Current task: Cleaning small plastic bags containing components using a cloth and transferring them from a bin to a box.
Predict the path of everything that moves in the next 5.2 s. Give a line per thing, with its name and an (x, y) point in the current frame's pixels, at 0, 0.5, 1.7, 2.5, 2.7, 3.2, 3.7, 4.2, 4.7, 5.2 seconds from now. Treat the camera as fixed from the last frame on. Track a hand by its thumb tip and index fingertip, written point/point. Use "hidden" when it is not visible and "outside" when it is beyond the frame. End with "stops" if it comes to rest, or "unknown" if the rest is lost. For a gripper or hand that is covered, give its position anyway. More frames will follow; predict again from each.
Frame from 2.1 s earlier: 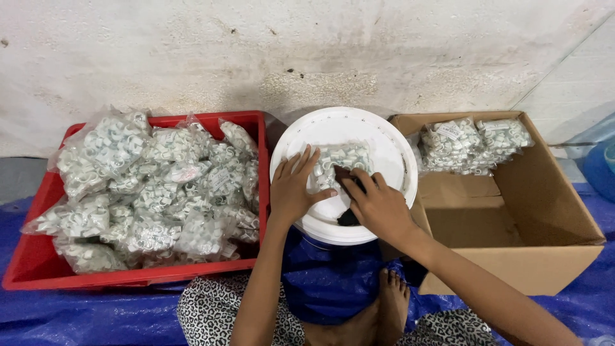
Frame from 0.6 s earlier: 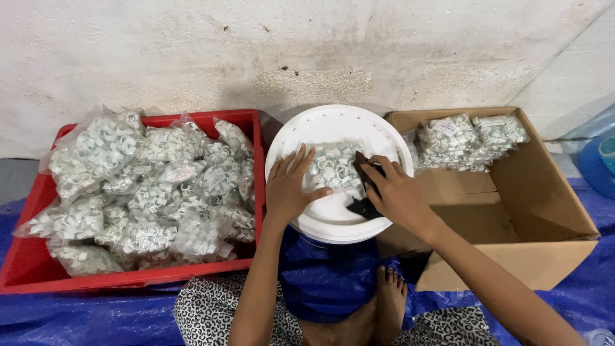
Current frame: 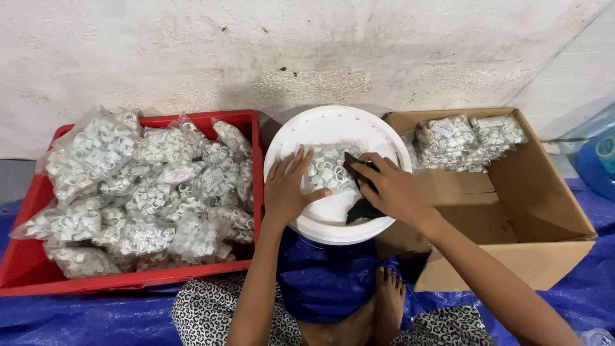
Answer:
dark cloth: (361, 185) (359, 184) (332, 194) (328, 191) (326, 195) (325, 193) (330, 190) (333, 190) (336, 191) (338, 194)
right hand: (362, 183)/(355, 169) (361, 182)/(358, 163) (333, 197)/(325, 184) (331, 193)/(324, 177) (329, 201)/(321, 185) (330, 199)/(320, 184) (338, 194)/(329, 177) (340, 191)/(332, 174) (345, 196)/(336, 180) (344, 199)/(335, 184)

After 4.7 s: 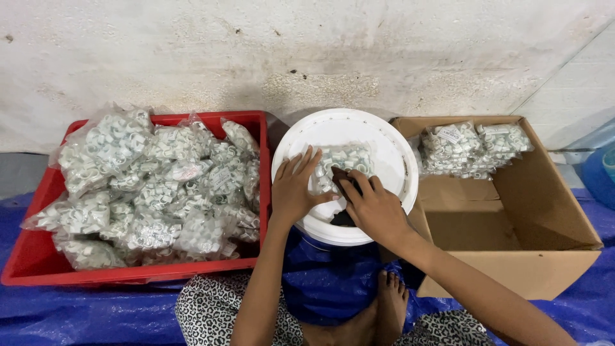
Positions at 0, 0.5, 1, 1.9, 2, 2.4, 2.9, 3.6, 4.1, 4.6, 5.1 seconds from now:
dark cloth: (344, 191) (346, 195) (346, 199) (377, 188) (374, 190) (376, 187) (368, 191) (367, 189) (353, 189) (354, 191) (343, 192)
right hand: (353, 197)/(345, 181) (352, 199)/(344, 185) (352, 205)/(342, 191) (381, 188)/(380, 172) (378, 190)/(375, 172) (381, 184)/(379, 168) (369, 190)/(364, 172) (369, 184)/(366, 166) (358, 195)/(352, 177) (360, 191)/(354, 174) (348, 201)/(340, 186)

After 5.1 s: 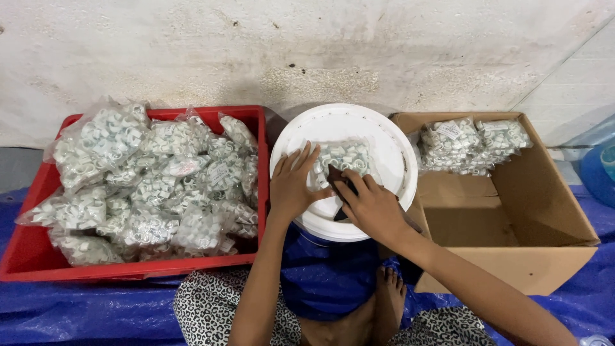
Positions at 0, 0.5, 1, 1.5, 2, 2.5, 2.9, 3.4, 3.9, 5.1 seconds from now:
right hand: (347, 197)/(339, 182) (352, 188)/(347, 171) (349, 194)/(342, 178) (346, 202)/(337, 187) (347, 202)/(336, 188) (345, 199)/(334, 183) (344, 200)/(335, 185) (343, 198)/(334, 182) (356, 188)/(351, 171) (345, 199)/(335, 185)

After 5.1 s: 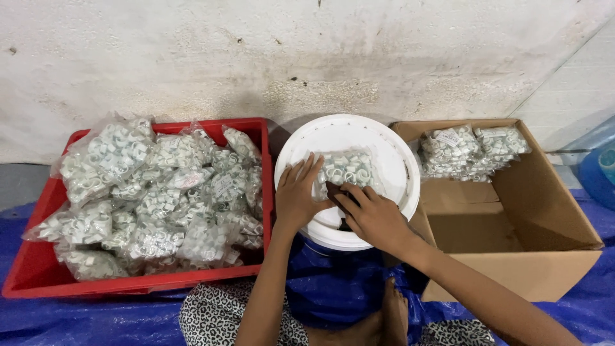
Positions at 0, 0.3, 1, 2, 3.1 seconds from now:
dark cloth: (343, 202) (363, 192) (370, 189) (361, 198) (362, 195)
right hand: (348, 208)/(339, 195) (366, 194)/(362, 176) (371, 186)/(371, 170) (363, 200)/(355, 188) (364, 198)/(357, 182)

